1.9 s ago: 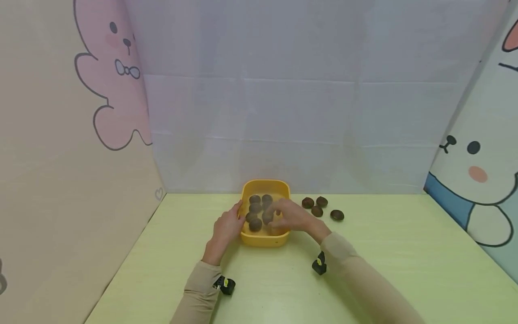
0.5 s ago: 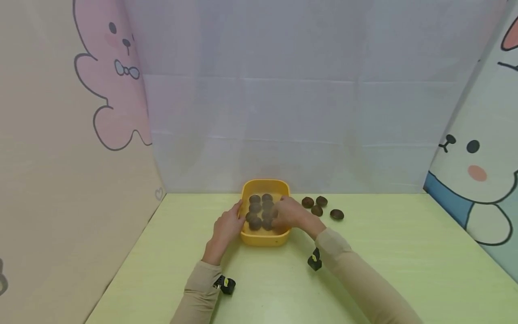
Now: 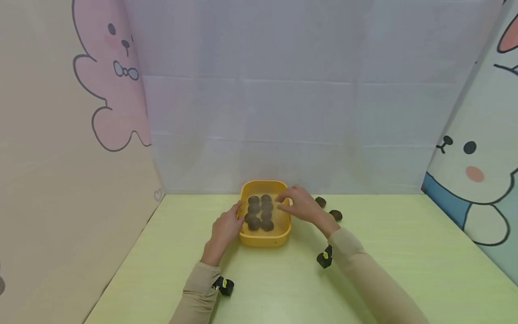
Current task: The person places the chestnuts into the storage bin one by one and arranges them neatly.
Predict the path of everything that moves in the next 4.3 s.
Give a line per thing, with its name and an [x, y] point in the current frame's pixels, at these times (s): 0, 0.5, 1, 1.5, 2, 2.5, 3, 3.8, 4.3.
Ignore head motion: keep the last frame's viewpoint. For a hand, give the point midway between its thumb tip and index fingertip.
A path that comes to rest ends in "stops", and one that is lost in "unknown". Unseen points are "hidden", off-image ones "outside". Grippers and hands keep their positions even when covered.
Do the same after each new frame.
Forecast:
brown chestnut: [315, 213] [315, 213] [315, 213] [316, 210] [316, 211] [312, 208] [300, 205] [284, 209] [278, 212]
right hand: [276, 205] [291, 201] [303, 205] [310, 210] [314, 212] [309, 210] [298, 207] [282, 211] [276, 215]

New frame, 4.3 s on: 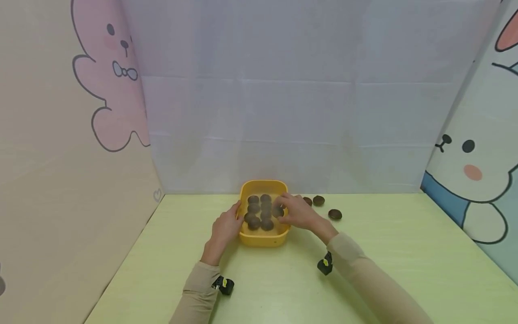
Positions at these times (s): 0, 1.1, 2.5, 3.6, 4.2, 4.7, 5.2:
brown chestnut: [278, 212] [279, 222] stops
brown chestnut: [335, 214] [335, 214] hidden [334, 212] [319, 204] [301, 198] [288, 199]
right hand: [275, 215] [275, 218] [320, 207] [330, 213] [315, 206] [297, 200] [284, 202]

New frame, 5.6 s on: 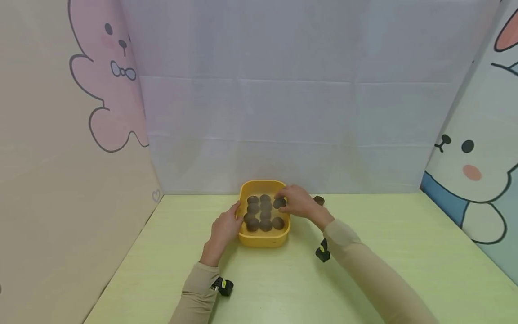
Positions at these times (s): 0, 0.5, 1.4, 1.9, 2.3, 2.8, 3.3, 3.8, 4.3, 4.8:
brown chestnut: [306, 203] [306, 203] [306, 203] [306, 203] [306, 203] [305, 202] [305, 204] [304, 202] [299, 199] [290, 193]
right hand: [276, 205] [275, 210] [286, 198] [298, 196] [303, 199] [303, 203] [303, 204] [300, 204] [296, 201] [287, 196]

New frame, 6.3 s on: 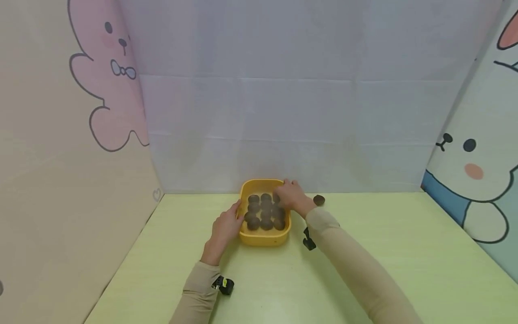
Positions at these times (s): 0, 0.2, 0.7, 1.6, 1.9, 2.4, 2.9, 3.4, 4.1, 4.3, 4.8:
brown chestnut: [319, 200] [319, 200] hidden hidden hidden [319, 200] [318, 200] [313, 196] [301, 188] [297, 186] [288, 184]
right hand: [277, 203] [274, 202] [279, 193] [302, 193] [309, 195] [316, 198] [316, 200] [311, 197] [298, 190] [295, 187] [286, 186]

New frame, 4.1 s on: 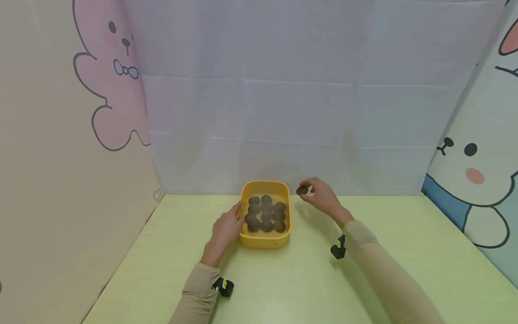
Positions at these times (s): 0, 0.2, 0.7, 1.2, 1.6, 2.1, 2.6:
brown chestnut: [302, 190] [298, 188] [289, 185] [285, 188] [282, 189] [281, 193] [278, 200]
right hand: [299, 191] [296, 189] [287, 187] [283, 189] [278, 191] stops

